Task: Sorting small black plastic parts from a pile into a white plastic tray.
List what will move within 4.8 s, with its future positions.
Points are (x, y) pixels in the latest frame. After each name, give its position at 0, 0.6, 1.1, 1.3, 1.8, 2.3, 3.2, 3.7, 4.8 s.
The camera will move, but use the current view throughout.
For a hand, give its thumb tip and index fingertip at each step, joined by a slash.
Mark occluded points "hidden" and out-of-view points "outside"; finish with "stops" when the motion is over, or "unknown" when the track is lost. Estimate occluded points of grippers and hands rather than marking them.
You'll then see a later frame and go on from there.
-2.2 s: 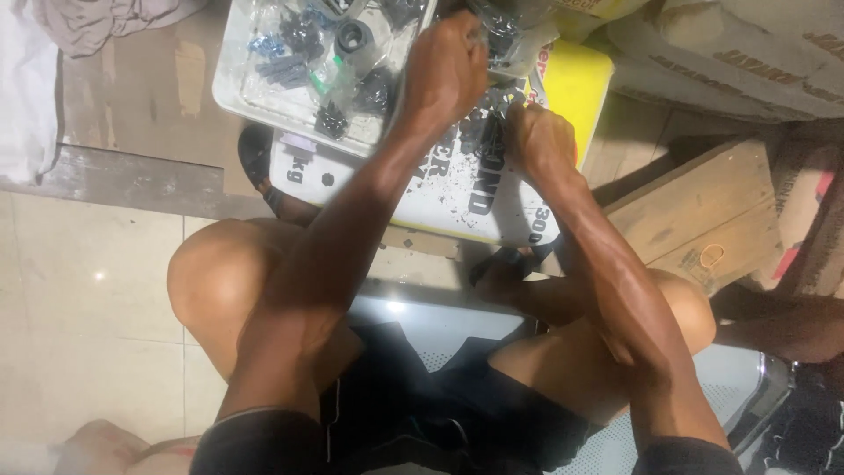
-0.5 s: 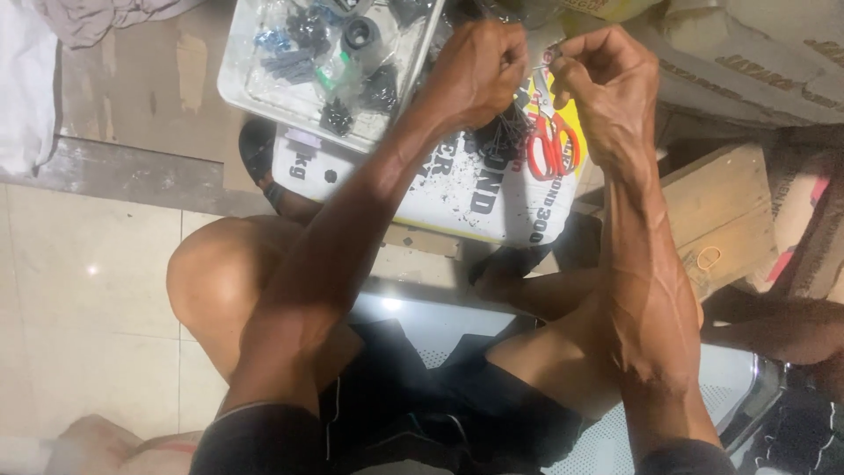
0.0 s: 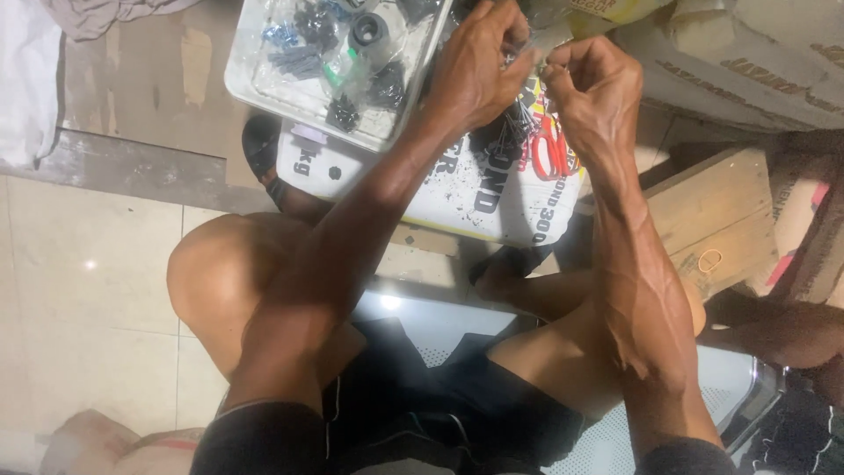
small dark screw: hidden hidden hidden hidden hidden hidden hidden (550, 94) (503, 90)
left hand: (534, 56)/(517, 48) (478, 94)/(492, 91) (508, 150)/(495, 146) (528, 122)/(525, 105) (546, 87)/(531, 107) (565, 112)/(567, 115) (505, 69)/(509, 67) (506, 67)/(511, 64) (489, 84)/(496, 96)
right hand: (560, 67)/(554, 67) (529, 124)/(540, 112) (512, 115)/(514, 129) (492, 136)/(490, 142) (468, 117)/(469, 116) (578, 109)/(577, 124) (493, 133)/(495, 154) (563, 98)/(558, 95) (500, 93)/(507, 95)

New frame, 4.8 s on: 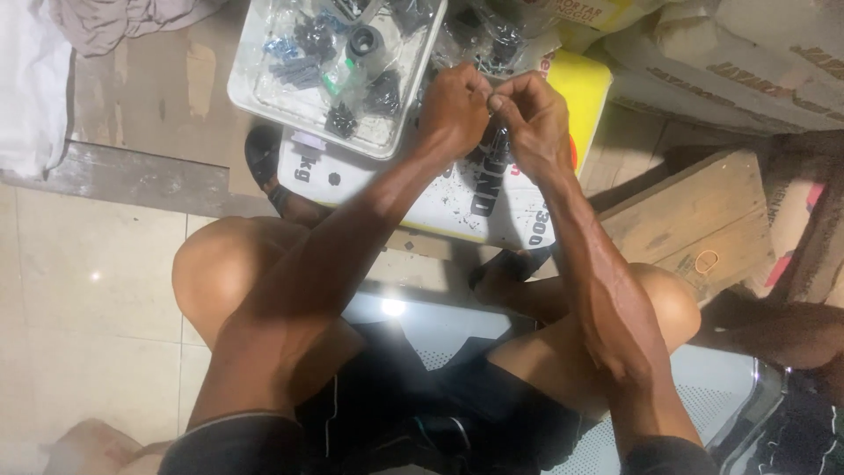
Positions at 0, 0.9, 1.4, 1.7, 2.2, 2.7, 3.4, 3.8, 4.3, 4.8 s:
left hand: (480, 90)/(487, 102) (487, 78)/(481, 82) (469, 112)/(483, 118) (478, 110)/(487, 120) (474, 102)/(491, 94) (478, 84)/(484, 88) (484, 97)/(494, 102) (454, 86)/(457, 77) (461, 154)/(461, 148) (473, 152)/(471, 159)
right hand: (491, 99)/(497, 100) (483, 144)/(488, 155) (507, 126)/(500, 138) (506, 114)/(502, 123) (493, 155)/(484, 158) (517, 105)/(515, 108) (497, 99)/(506, 78) (492, 110)/(493, 111) (481, 161)/(477, 156) (515, 139)/(509, 145)

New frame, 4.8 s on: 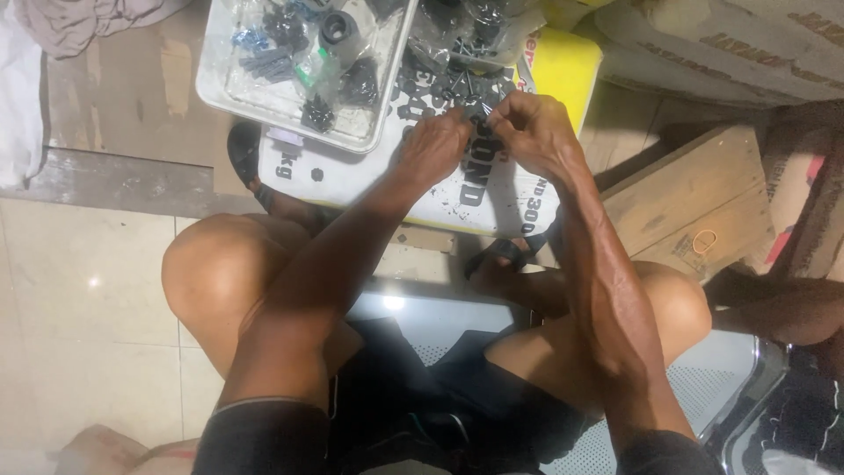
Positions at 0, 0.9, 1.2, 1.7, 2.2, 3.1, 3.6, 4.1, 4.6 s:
small dark screw: (488, 117) (482, 111) (478, 110) (480, 88) hidden hidden hidden hidden hidden
small dark screw: hidden hidden hidden hidden hidden hidden hidden (509, 112) (479, 111)
left hand: (456, 137)/(455, 144) (462, 103)/(461, 97) (463, 99)/(461, 99) (470, 87)/(478, 89) (469, 83)/(476, 91) (456, 216)/(454, 223) (431, 138)/(431, 129) (430, 111)/(434, 109) (456, 92)/(458, 90)
right hand: (498, 121)/(492, 128) (489, 112)/(485, 111) (485, 113)/(484, 113) (482, 94)/(484, 89) (484, 75)/(478, 85) (499, 140)/(495, 134) (487, 144)/(483, 136) (513, 109)/(516, 112) (490, 109)/(486, 115)

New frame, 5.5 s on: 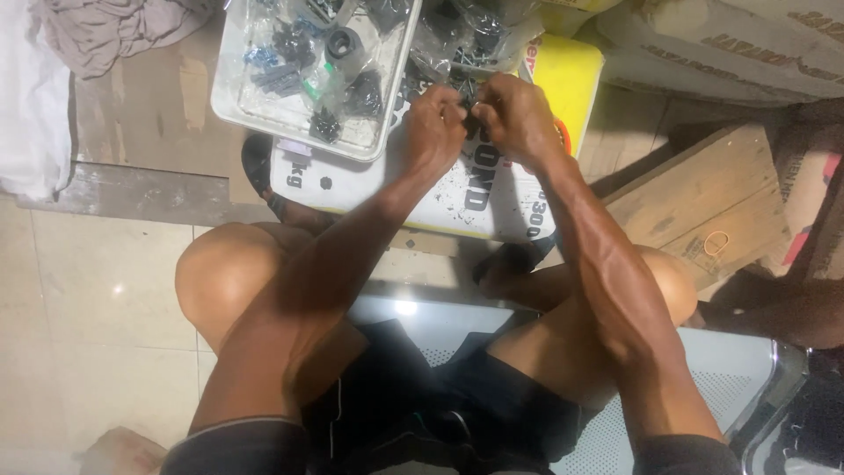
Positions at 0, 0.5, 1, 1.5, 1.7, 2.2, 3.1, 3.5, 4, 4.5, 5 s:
small dark screw: hidden hidden hidden hidden (498, 124) (485, 130) (468, 134) (472, 141) (474, 136) (469, 130) (466, 119)
small black washer: hidden hidden hidden hidden hidden hidden (453, 133) (459, 136) (455, 135) (457, 128) (464, 119)
left hand: (455, 111)/(461, 100) (440, 134)/(453, 132) (455, 137)/(457, 132) (442, 134)/(448, 149) (449, 133)/(456, 139) (441, 133)/(450, 133) (446, 134)/(448, 127) (449, 130)/(451, 134) (443, 128)/(449, 127) (450, 125)/(454, 120) (460, 118)/(466, 120)
right hand: (479, 107)/(485, 112) (534, 120)/(516, 115) (495, 141)/(486, 128) (496, 136)/(488, 136) (505, 122)/(502, 125) (490, 128)/(482, 129) (477, 142)/(468, 141) (479, 145)/(470, 144) (481, 139)/(473, 135) (478, 135)/(469, 133) (477, 122)/(478, 125)

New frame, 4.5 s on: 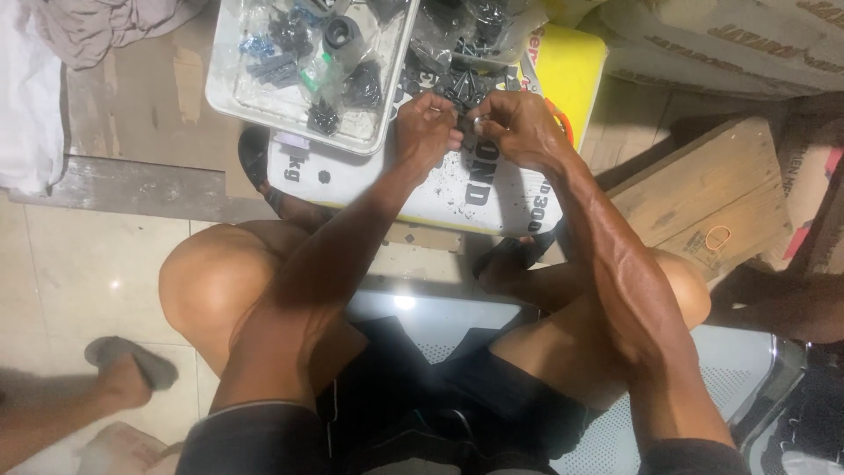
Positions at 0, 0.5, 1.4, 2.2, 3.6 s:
left hand: (450, 114)/(454, 109) (461, 107)/(467, 109) (456, 125)/(455, 138) (451, 128)/(455, 118) (461, 134)/(463, 123)
right hand: (479, 125)/(470, 122) (478, 111)/(479, 114) (493, 135)/(498, 140) (481, 142)/(475, 144) (541, 118)/(528, 115)

